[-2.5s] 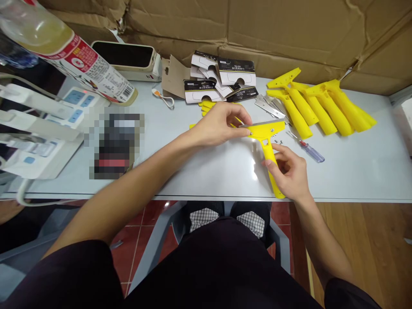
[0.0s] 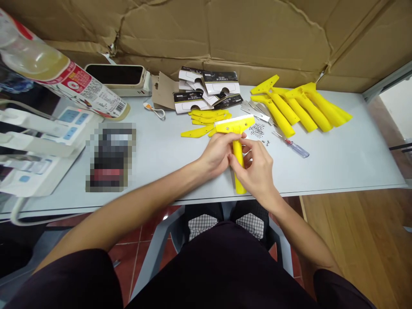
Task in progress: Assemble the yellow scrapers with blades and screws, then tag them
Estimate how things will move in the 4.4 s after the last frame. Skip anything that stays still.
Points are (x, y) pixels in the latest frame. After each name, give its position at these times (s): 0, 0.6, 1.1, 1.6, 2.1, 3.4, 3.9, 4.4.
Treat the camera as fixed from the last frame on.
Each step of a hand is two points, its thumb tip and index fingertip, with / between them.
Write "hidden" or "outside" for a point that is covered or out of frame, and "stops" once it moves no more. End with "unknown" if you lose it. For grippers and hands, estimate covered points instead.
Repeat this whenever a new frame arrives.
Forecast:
small metal screw: hidden hidden (267, 143) (254, 127) (249, 128) stops
left hand: (244, 135)/(243, 135) (241, 139)/(242, 132) (242, 140)/(243, 131) (244, 143)/(246, 132) stops
right hand: (234, 155)/(238, 144) (281, 145)/(271, 143) (273, 140)/(270, 145) (257, 128)/(255, 131) (252, 128)/(252, 134) (280, 133)/(281, 136) (291, 145)/(287, 141) (289, 140)/(284, 139)

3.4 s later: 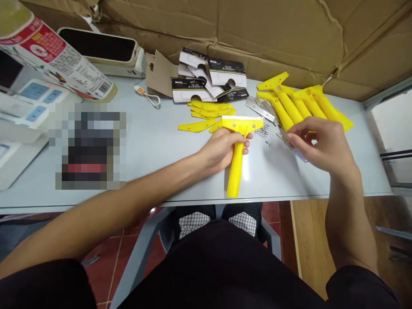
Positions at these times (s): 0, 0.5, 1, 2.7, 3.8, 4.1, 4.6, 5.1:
clear-handled screwdriver: (293, 149) (295, 147) (297, 143) (272, 108) (276, 102) (277, 100) (283, 103) (288, 103)
right hand: (288, 136)/(287, 139) (293, 149)/(289, 143) (296, 144)/(291, 143) (274, 113)/(270, 111) unknown

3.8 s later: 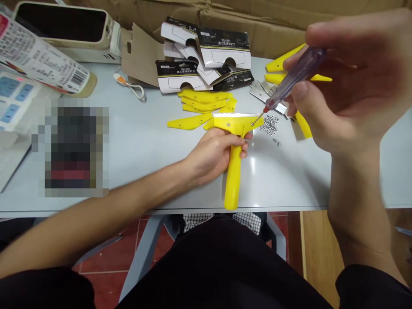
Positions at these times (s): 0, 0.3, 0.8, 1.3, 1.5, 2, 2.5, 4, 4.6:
clear-handled screwdriver: (291, 89) (294, 86) (303, 91) (314, 93) (310, 92) (307, 98) (304, 92) (297, 98) (309, 94)

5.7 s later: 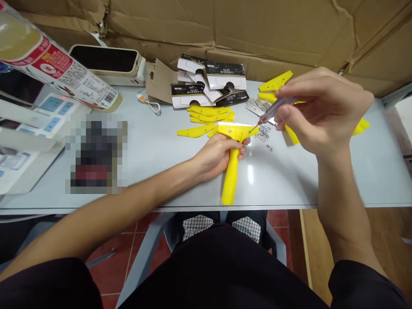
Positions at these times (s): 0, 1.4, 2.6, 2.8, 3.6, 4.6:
yellow scraper with blade: (234, 154) (234, 154) (232, 151) (233, 144) (239, 133) (249, 133)
clear-handled screwdriver: (271, 112) (272, 113) (287, 150) (295, 157) (296, 156) (295, 153)
small metal screw: (249, 132) (249, 132) (249, 126) (252, 117) hidden hidden
left hand: (244, 148)/(247, 135) (246, 147)/(248, 135) (246, 142)/(246, 132) (245, 133)/(241, 125) (239, 118)/(227, 106) (229, 110)/(229, 99)
right hand: (277, 107)/(277, 90) (275, 111)/(285, 96) (284, 154)/(275, 144) (294, 160)/(289, 153) (289, 164)/(291, 156) (254, 150)/(240, 143)

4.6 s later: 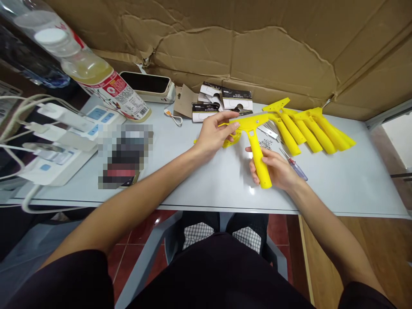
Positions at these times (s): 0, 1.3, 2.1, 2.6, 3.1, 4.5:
yellow scraper with blade: (255, 144) (270, 141) (288, 102) (271, 113) (263, 121) (256, 116)
black and white cardboard tag: (238, 100) (247, 100) (246, 153) (249, 149) (251, 146) (255, 122)
left hand: (239, 126)/(239, 117) (243, 115)/(242, 96) (234, 148)/(235, 132) (241, 158)/(242, 132) (242, 157)/(242, 127) (250, 152)/(250, 143)
right hand: (260, 158)/(247, 152) (269, 150)/(264, 146) (284, 114)/(284, 106) (263, 121)/(269, 116) (256, 131)/(262, 124) (255, 131)/(256, 129)

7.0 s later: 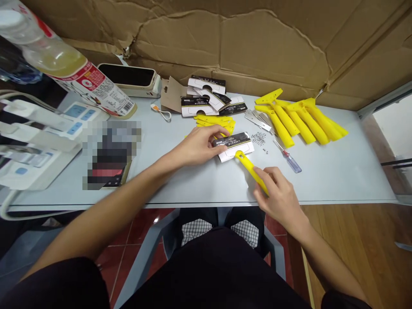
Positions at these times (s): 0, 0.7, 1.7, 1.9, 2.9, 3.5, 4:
black and white cardboard tag: (234, 147) (239, 138) (239, 138) (239, 138) (239, 138) (239, 140) (241, 144)
left hand: (225, 148)/(229, 138) (225, 132)/(226, 133) (215, 164)/(216, 147) (216, 166)/(217, 144) (216, 166)/(217, 147) (230, 133)/(223, 125) (226, 140)/(227, 131)
right hand: (262, 183)/(254, 169) (237, 179)/(240, 165) (254, 172)/(260, 154) (253, 171)/(260, 151) (251, 171)/(255, 162) (246, 181)/(245, 163) (256, 184)/(250, 160)

